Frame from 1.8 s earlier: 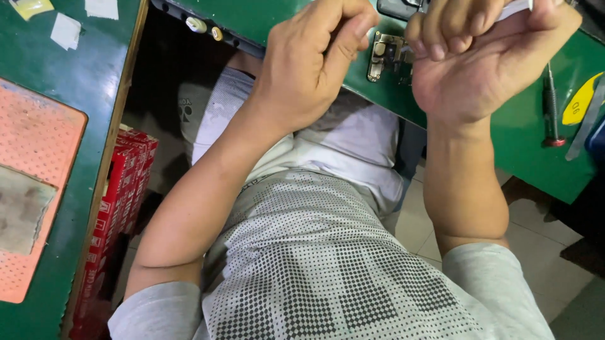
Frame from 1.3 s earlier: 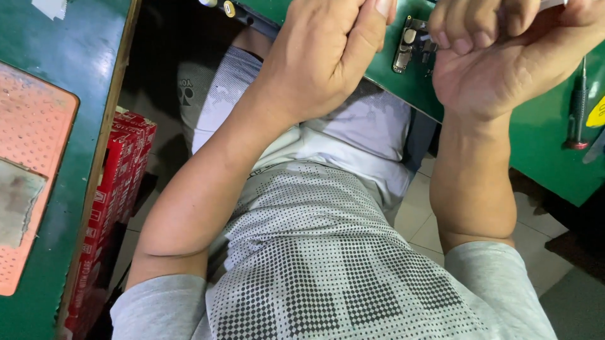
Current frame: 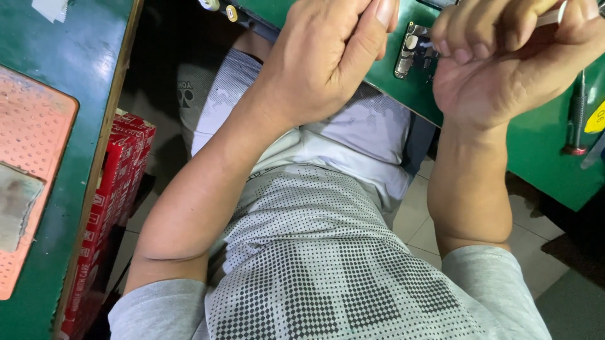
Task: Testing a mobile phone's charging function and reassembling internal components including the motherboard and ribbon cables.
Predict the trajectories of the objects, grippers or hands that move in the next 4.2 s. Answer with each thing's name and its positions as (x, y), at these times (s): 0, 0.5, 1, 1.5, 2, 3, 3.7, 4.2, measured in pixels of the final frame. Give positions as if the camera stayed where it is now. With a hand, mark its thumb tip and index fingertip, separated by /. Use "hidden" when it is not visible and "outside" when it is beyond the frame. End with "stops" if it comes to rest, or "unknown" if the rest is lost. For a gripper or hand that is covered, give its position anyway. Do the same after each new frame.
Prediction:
syringe with white plunger: (544, 19) (558, 15) (529, 18) (531, 17) (604, 20) (501, 164) (212, 220) (127, 283)
small black syringe cap: hidden hidden (406, 17) (407, 23) (409, 11) (389, 154) (186, 228) hidden
red fragile-taped cardboard drawer: (110, 219) (110, 219) (110, 219) (110, 219) (110, 219) (110, 219) (106, 250) (147, 263)
left hand: (382, 4)/(384, 38) (385, 4)/(387, 33) (416, 24)/(423, 16) (417, 33)/(427, 20) (412, 28)/outside (382, 163)/(380, 148) (133, 228)/(146, 210) (190, 249)/(211, 227)
right hand: (578, 4)/(511, 43) outside/(522, 41) outside/(526, 30) outside/(518, 31) outside outside/(531, 184) (212, 227)/(213, 210) (144, 278)/(149, 281)

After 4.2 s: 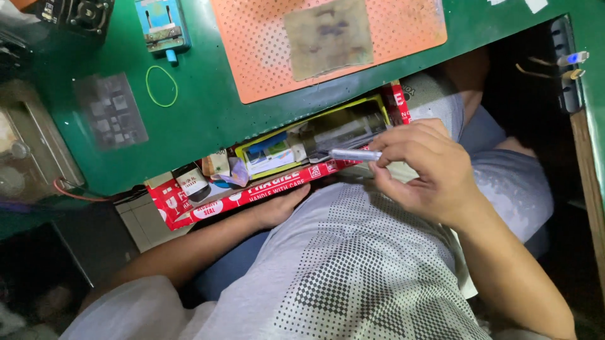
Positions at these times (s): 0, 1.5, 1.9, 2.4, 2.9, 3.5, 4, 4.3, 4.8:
red fragile-taped cardboard drawer: (282, 165) hidden (383, 83) stops
left hand: (307, 184)/(322, 184) outside outside outside outside outside outside outside outside
right hand: (370, 161)/(380, 165) outside outside outside outside outside outside outside outside

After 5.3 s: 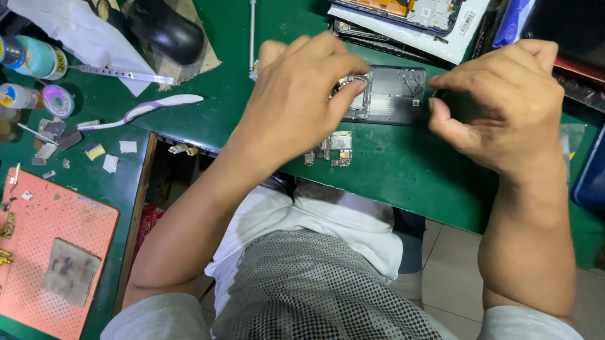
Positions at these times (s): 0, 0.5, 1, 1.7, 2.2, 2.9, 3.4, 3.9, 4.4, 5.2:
phone motherboard: (330, 148) (330, 148) (324, 162) (324, 161) (324, 161) (335, 204) (293, 264) (273, 296) (272, 299) (271, 300)
small camera module: (434, 94) (401, 129) (375, 214) (286, 259) (238, 268) (236, 282) (222, 313) hidden hidden hidden
left hand: (360, 91)/(362, 79) (312, 175)/(300, 136) (329, 212)/(290, 172) (288, 258)/(291, 237) (256, 272)/(255, 249) (254, 280)/(243, 268) (239, 310)/(234, 309) (259, 304)/(262, 303) (257, 309)/(261, 303) (260, 318)/(265, 317)
right hand: (432, 89)/(438, 91) (405, 120)/(424, 117) (383, 216)/(396, 203) (310, 251)/(302, 247) (319, 218)/(308, 212) (337, 227)/(343, 236) (307, 271)/(311, 250) (291, 285)/(280, 265) (287, 298)/(280, 280) (283, 303)/(283, 292)

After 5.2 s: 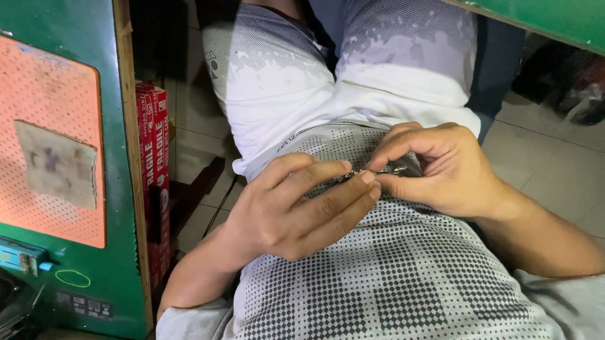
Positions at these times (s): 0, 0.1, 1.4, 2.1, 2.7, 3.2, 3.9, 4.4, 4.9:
phone motherboard: (378, 173) (386, 174) (373, 175) (365, 179) (351, 186) (358, 182) (363, 168) (335, 145) (335, 139)
small camera module: hidden hidden hidden hidden hidden hidden (352, 158) (321, 141) (318, 135)
left hand: (366, 196)/(378, 194) (365, 192)/(373, 188) (355, 188)/(362, 184) (349, 193)/(359, 192) (346, 205)/(353, 202) (347, 192)/(349, 182) (334, 175)/(331, 145) (305, 158)/(296, 130) (300, 150)/(292, 120)
right hand: (375, 182)/(376, 168) (374, 185)/(374, 171) (382, 194)/(369, 169) (369, 193)/(369, 176) (366, 196)/(366, 189) (379, 188)/(383, 183) (481, 107)/(408, 118) (527, 66)/(454, 48) (437, 113)/(423, 108)

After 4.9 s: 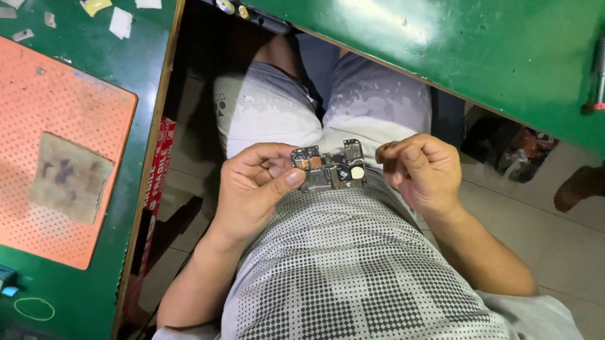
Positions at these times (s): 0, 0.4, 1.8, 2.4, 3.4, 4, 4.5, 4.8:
phone motherboard: (328, 166) (307, 187) (540, 67) (543, 59) (383, 162) (370, 164) (366, 165) (363, 166)
opened blue phone body with battery: hidden hidden outside outside (359, 190) (361, 193) stops
left hand: (300, 174)/(294, 150) (309, 181)/(317, 150) outside outside (346, 213)/(344, 159) (330, 214)/(344, 159) (328, 217)/(340, 159) (329, 216)/(338, 168)
right hand: (402, 152)/(392, 149) (331, 178)/(322, 153) (577, 72)/(577, 67) (576, 72)/(580, 66) (421, 154)/(431, 145) (403, 157)/(414, 146) (400, 156)/(406, 144) (397, 162)/(401, 147)

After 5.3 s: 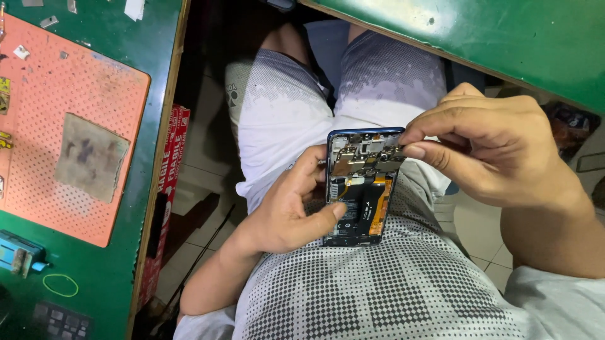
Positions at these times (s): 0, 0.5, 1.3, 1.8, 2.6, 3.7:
left hand: (345, 205)/(349, 159) (342, 204)/(346, 165) (363, 215)/(348, 160) (369, 219)/(349, 160) (363, 204)/(352, 157) (321, 154)/(294, 180)
right hand: (404, 152)/(406, 138) (406, 150)/(409, 141) (405, 149)/(408, 142) (406, 151)/(406, 142) (397, 139)/(406, 133) (399, 153)/(392, 113)

